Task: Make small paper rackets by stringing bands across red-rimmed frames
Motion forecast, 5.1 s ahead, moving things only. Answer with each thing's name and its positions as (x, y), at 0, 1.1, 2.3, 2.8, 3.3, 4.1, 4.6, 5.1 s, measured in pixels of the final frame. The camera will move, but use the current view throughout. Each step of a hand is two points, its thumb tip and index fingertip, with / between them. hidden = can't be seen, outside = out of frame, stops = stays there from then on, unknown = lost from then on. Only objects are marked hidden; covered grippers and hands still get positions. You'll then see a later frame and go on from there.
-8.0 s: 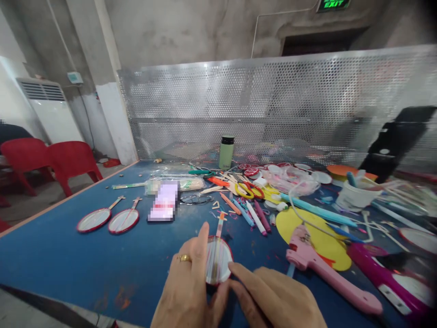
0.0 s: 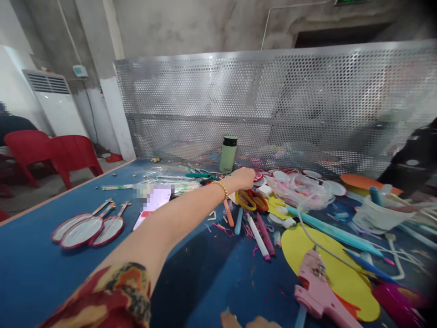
red-rimmed round paper frame: hidden (221, 253) (215, 301) (209, 296) (208, 290) (209, 292) (199, 299) (195, 300)
left hand: (250, 181)/(250, 180) (228, 232)/(229, 247) (212, 274)/(218, 260) (202, 266)/(206, 270) (203, 261)/(212, 248) (202, 264)/(213, 251) (201, 271)/(213, 267) (214, 255)/(206, 256)

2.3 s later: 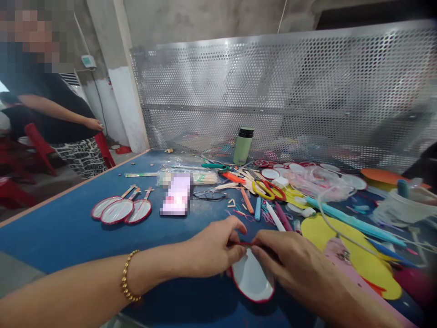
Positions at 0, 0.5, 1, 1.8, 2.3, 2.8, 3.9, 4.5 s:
red-rimmed round paper frame: (253, 273) (245, 269) (246, 264) (247, 265) (240, 270) (236, 270) stops
thin pink elastic band: hidden hidden hidden hidden hidden hidden (248, 227) (246, 238)
left hand: (246, 252)/(249, 240) (235, 245)/(237, 249) (236, 240)/(241, 231) (235, 242)/(243, 233) (237, 248)/(246, 245) (251, 234)/(239, 236) (255, 236)/(245, 242) (247, 240)/(240, 241)
right hand: (255, 246)/(261, 261) (292, 199)/(289, 199) (267, 212)/(261, 214) (252, 215)/(250, 219) (249, 222)/(252, 226) unknown

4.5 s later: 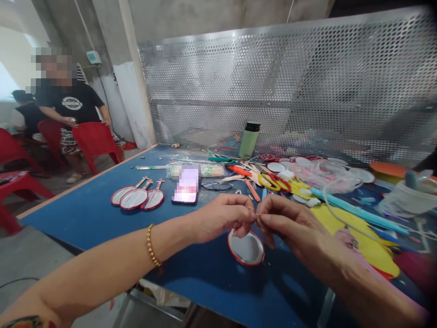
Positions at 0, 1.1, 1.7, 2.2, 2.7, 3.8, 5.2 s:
red-rimmed round paper frame: (246, 247) (246, 247) (250, 246) (257, 212) (266, 219) (265, 222) (265, 217)
thin pink elastic band: (256, 218) (269, 220) (277, 207) (268, 210) (261, 215) hidden (260, 211)
left hand: (257, 220)/(250, 221) (268, 215)/(261, 212) (251, 278)/(244, 236) (266, 238)/(254, 197) (270, 246)/(265, 199) (270, 252)/(259, 190) (260, 237)/(262, 200)
right hand: (259, 216)/(264, 225) (269, 232)/(247, 206) (271, 221)/(262, 196) (261, 221)/(256, 197) (255, 225)/(254, 203) (248, 225)/(249, 207) (253, 219)/(250, 201)

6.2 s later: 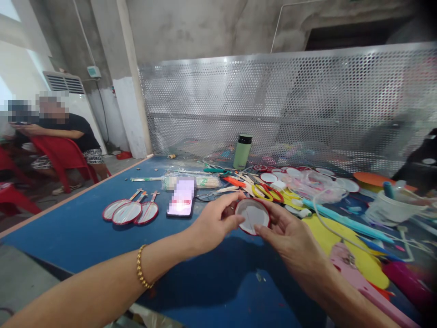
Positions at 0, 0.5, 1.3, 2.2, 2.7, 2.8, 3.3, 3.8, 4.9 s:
red-rimmed round paper frame: (252, 217) (244, 215) (235, 201) (237, 205) (236, 204) (236, 204) (236, 204) (236, 203) (246, 213)
left hand: (250, 218)/(248, 200) (239, 203)/(244, 214) (227, 195)/(233, 202) (228, 199)/(232, 205) (226, 198)/(230, 205) (226, 198)/(229, 205) (228, 198)/(229, 205) (227, 196)/(232, 203) (258, 232)/(250, 230)
right hand: (251, 221)/(250, 199) (247, 220)/(244, 201) (254, 219)/(248, 207) (243, 222)/(242, 223) (241, 223)/(241, 229) (240, 223)/(240, 230) (238, 222)/(241, 230) (243, 215)/(242, 219) (246, 219)/(253, 221)

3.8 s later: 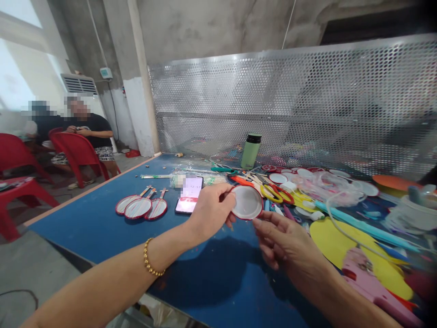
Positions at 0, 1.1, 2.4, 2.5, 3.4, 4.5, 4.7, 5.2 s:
red-rimmed round paper frame: (246, 202) (257, 213) (255, 219) (254, 220) (250, 216) (250, 223) (252, 232) (254, 233)
left hand: (238, 195)/(242, 202) (270, 233)/(261, 230) (251, 203)/(247, 216) (252, 204)/(247, 217) (242, 210)/(241, 215) (242, 218)/(242, 221) (248, 226)/(245, 229) (249, 225)/(247, 229)
right hand: (254, 215)/(251, 218) (256, 218)/(264, 222) (256, 227)/(261, 226) (255, 228)/(260, 227) (298, 208)/(308, 221) (306, 198)/(316, 211) (303, 213)/(297, 217) (301, 221)/(297, 228)

